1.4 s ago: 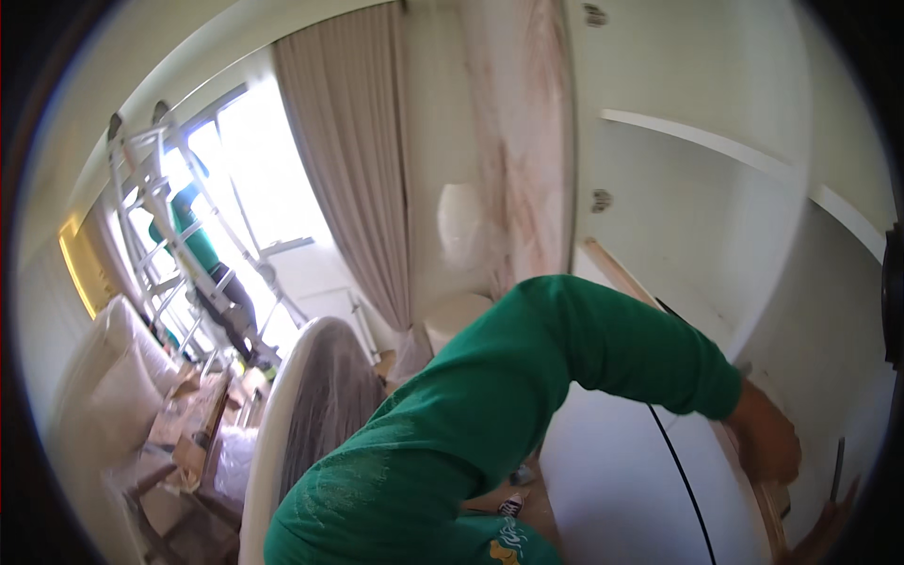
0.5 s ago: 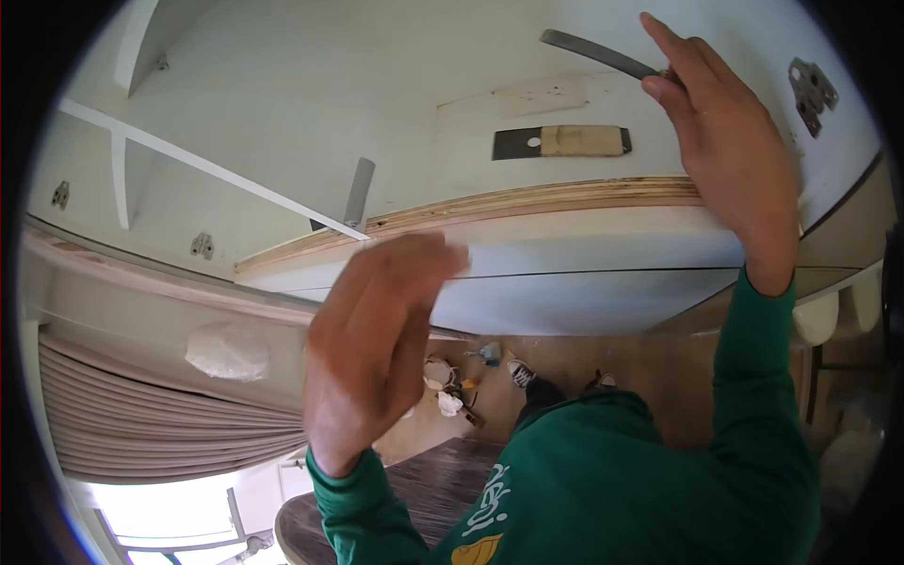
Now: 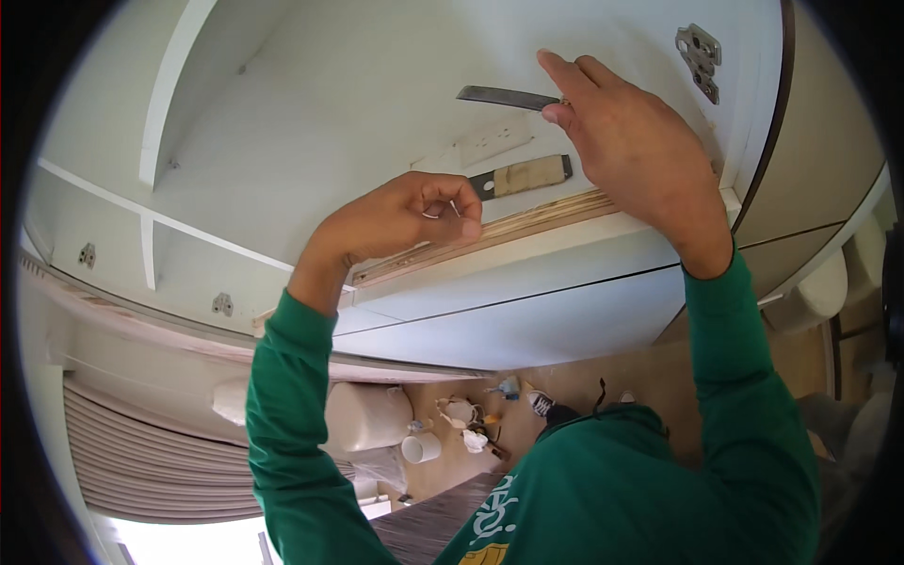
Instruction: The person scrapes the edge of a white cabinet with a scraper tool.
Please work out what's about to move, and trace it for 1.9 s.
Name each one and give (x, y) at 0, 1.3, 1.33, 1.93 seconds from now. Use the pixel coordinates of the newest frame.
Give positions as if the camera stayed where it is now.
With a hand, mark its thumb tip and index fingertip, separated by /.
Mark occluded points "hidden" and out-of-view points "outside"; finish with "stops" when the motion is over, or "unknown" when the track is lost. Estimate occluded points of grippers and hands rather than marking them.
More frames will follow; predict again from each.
left hand: (480, 228)/(474, 234) (437, 208)/(450, 219) (438, 209)/(450, 222) (432, 274)/(414, 221)

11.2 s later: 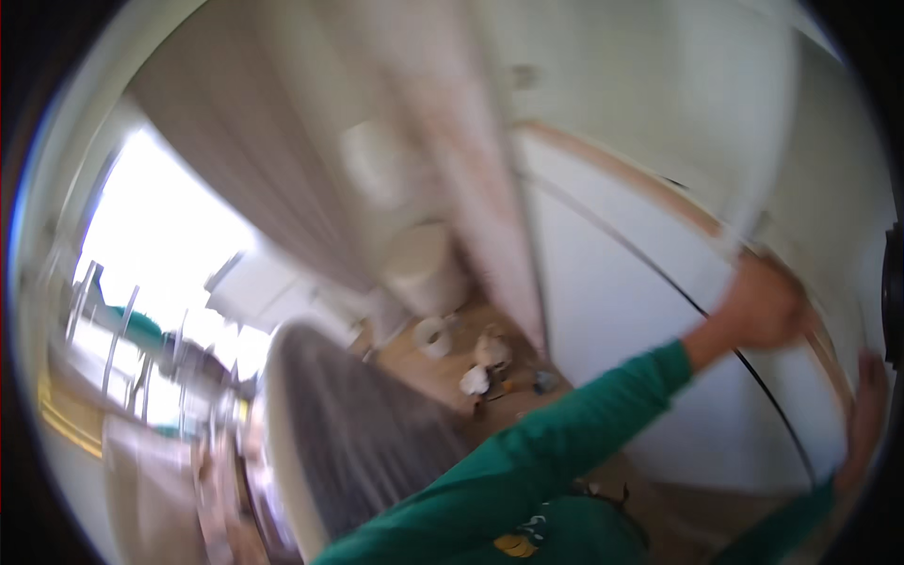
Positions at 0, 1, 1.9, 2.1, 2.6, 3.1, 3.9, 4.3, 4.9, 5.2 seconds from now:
metal chisel scraper with wooden handle: hidden hidden (793, 362) (791, 350) (794, 335) (795, 317) (838, 347) (830, 341) stops
left hand: (798, 315)/(774, 303) (797, 314)/(775, 300) (819, 360)/(817, 339) (818, 352)/(807, 341) (817, 356)/(808, 342) (821, 352)/(823, 338) (810, 305)/(819, 287) (789, 281)/(792, 246) (788, 248)/(793, 226) (833, 240)/(801, 248)

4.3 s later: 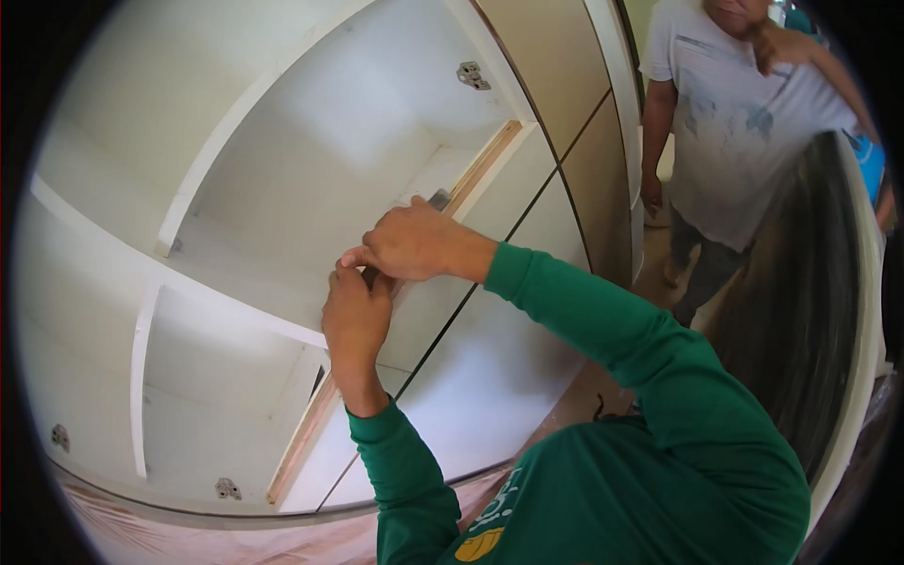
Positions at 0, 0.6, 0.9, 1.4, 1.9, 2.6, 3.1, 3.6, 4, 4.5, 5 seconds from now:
metal chisel scraper with wooden handle: (432, 205) (433, 203) (431, 204) (436, 204) (437, 205) (438, 204) (447, 205) (438, 201) (453, 200) (436, 202) (437, 204)
left hand: (384, 266)/(357, 259) (355, 269)/(340, 258) (343, 217)/(359, 245) (370, 217)/(380, 261) (361, 219)/(378, 252) (362, 221)/(375, 257) (368, 218)/(379, 251) (366, 218)/(373, 256) (369, 208)/(384, 240) (362, 218)/(373, 257) (363, 221)/(365, 253)
right hand: (348, 257)/(391, 258) (357, 271)/(385, 262) (376, 267)/(385, 260) (392, 270)/(398, 265) (391, 268)/(399, 267) (388, 271)/(397, 266) (393, 267)/(402, 264) (390, 266)/(400, 264) (398, 260)/(400, 256) (389, 271)/(392, 267) (388, 270)/(400, 269)

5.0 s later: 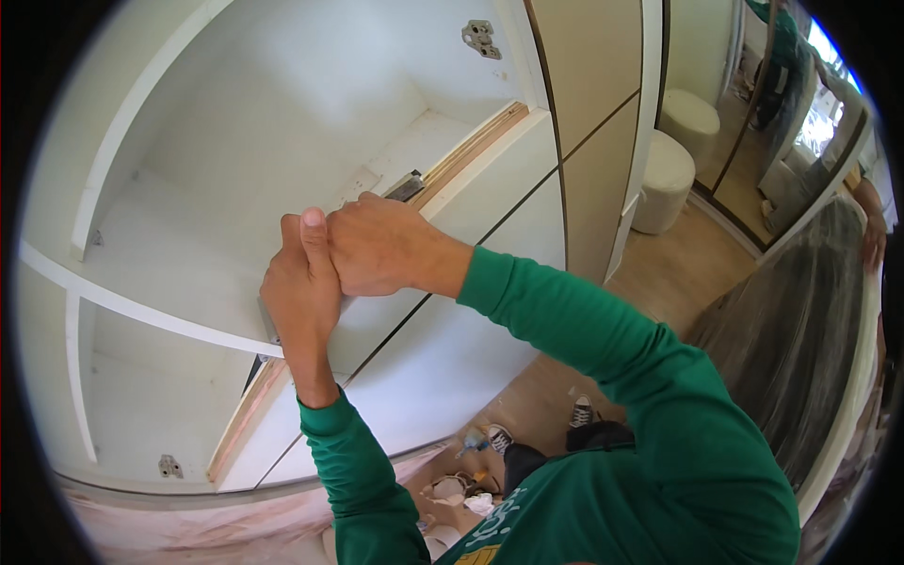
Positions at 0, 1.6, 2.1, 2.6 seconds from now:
metal chisel scraper with wooden handle: (405, 191) (429, 182) (399, 174) (404, 195)
left hand: (309, 208)/(314, 237) (328, 197)/(320, 216) (291, 211)/(316, 244) (293, 220)/(322, 276)
right hand: (338, 261)/(351, 260) (353, 245)/(362, 236) (339, 255)/(344, 243) (332, 273)/(345, 269)

